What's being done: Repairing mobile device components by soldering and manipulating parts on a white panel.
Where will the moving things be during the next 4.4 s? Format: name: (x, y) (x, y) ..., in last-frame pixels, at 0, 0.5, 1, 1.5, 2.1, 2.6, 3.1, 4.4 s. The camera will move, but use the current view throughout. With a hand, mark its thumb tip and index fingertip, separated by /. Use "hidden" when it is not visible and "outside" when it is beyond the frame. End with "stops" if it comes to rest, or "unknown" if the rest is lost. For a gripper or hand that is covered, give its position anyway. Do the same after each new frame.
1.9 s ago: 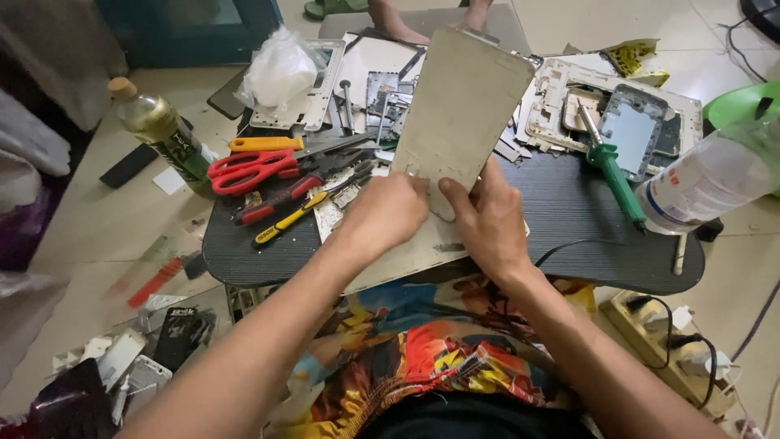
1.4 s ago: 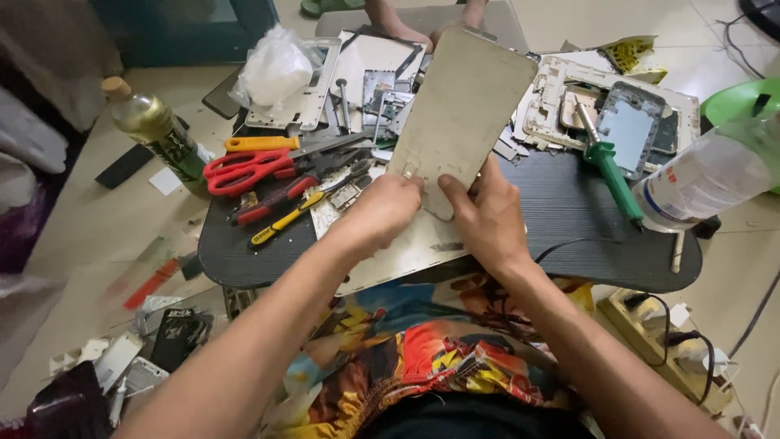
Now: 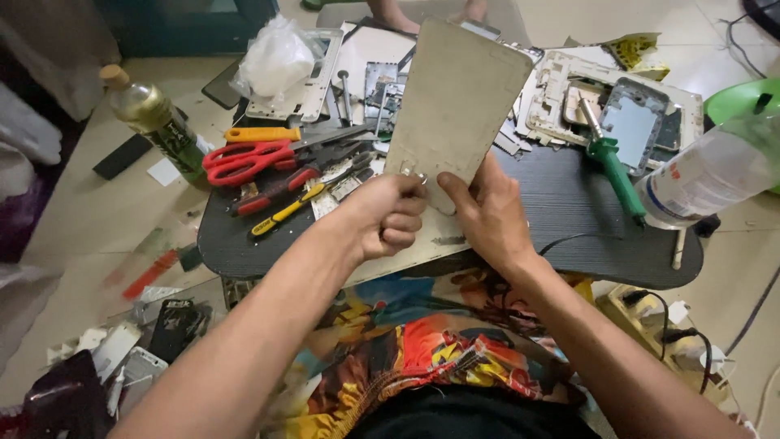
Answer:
white tablet back cover: (457, 107) (454, 112) (460, 113) (452, 112) (484, 110) (477, 110) (470, 109) (466, 109)
small flat metal pry tool: (419, 179) (417, 182) (424, 180) (420, 181) (403, 177) (426, 194) (424, 180) (423, 179)
left hand: (425, 188)/(407, 191) (411, 179)/(413, 196) (427, 199)/(421, 210) (426, 185)/(421, 207) (401, 191)/(398, 195) (411, 185)/(425, 206) (422, 184)/(423, 203) (418, 181)/(424, 213)
right hand: (437, 177)/(457, 177) (438, 179)/(456, 179) (440, 178)/(461, 181) (434, 176)/(459, 181) (466, 163)/(482, 149) (459, 172)/(470, 163) (453, 173)/(467, 180) (447, 175)/(467, 187)

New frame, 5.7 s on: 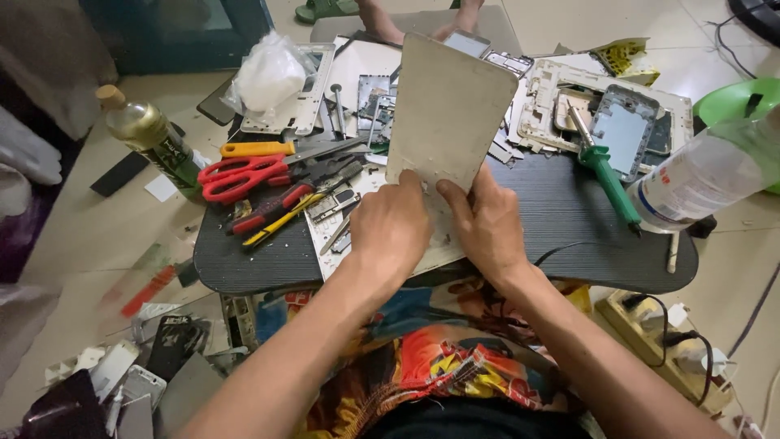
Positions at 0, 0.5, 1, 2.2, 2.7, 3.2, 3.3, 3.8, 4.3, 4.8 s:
white tablet back cover: (450, 119) (448, 121) (449, 121) (457, 113) (458, 113) (464, 115) (463, 117) (405, 197) (434, 212) (446, 223)
small flat metal pry tool: hidden hidden hidden hidden hidden hidden hidden hidden (369, 206) (386, 220)
left hand: (408, 200)/(406, 201) (416, 185)/(416, 215) (408, 185)/(415, 213) (415, 189)/(411, 210) (408, 194)/(406, 193) (409, 208)/(403, 166) (409, 211)/(402, 168) (337, 157)/(377, 194) (403, 220)/(394, 206) (415, 238)/(406, 230)
right hand: (432, 184)/(459, 191) (434, 183)/(455, 192) (433, 183)/(457, 189) (437, 181)/(461, 191) (439, 179)/(461, 186) (438, 181)/(463, 183) (439, 183)/(463, 184) (454, 189)/(439, 181) (490, 139)/(487, 136) (422, 173)/(467, 147)

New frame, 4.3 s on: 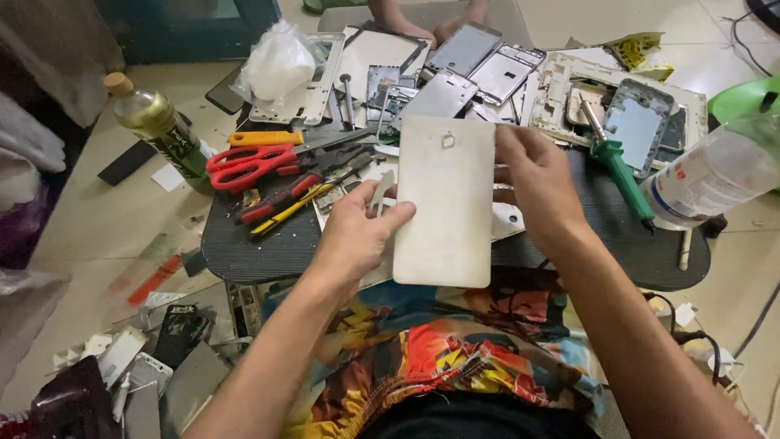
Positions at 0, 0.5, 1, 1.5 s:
white tablet back cover: (445, 201) (457, 212) (455, 240) (460, 238)
small flat metal pry tool: (380, 194) (397, 209) (400, 195) (411, 202)
left hand: (414, 208)/(404, 195) (426, 226)/(416, 219) (393, 195)/(391, 221) (406, 203)/(399, 219)
right hand: (505, 128)/(501, 125) (434, 161)/(480, 136) (443, 183)/(454, 162) (445, 179)/(452, 158)

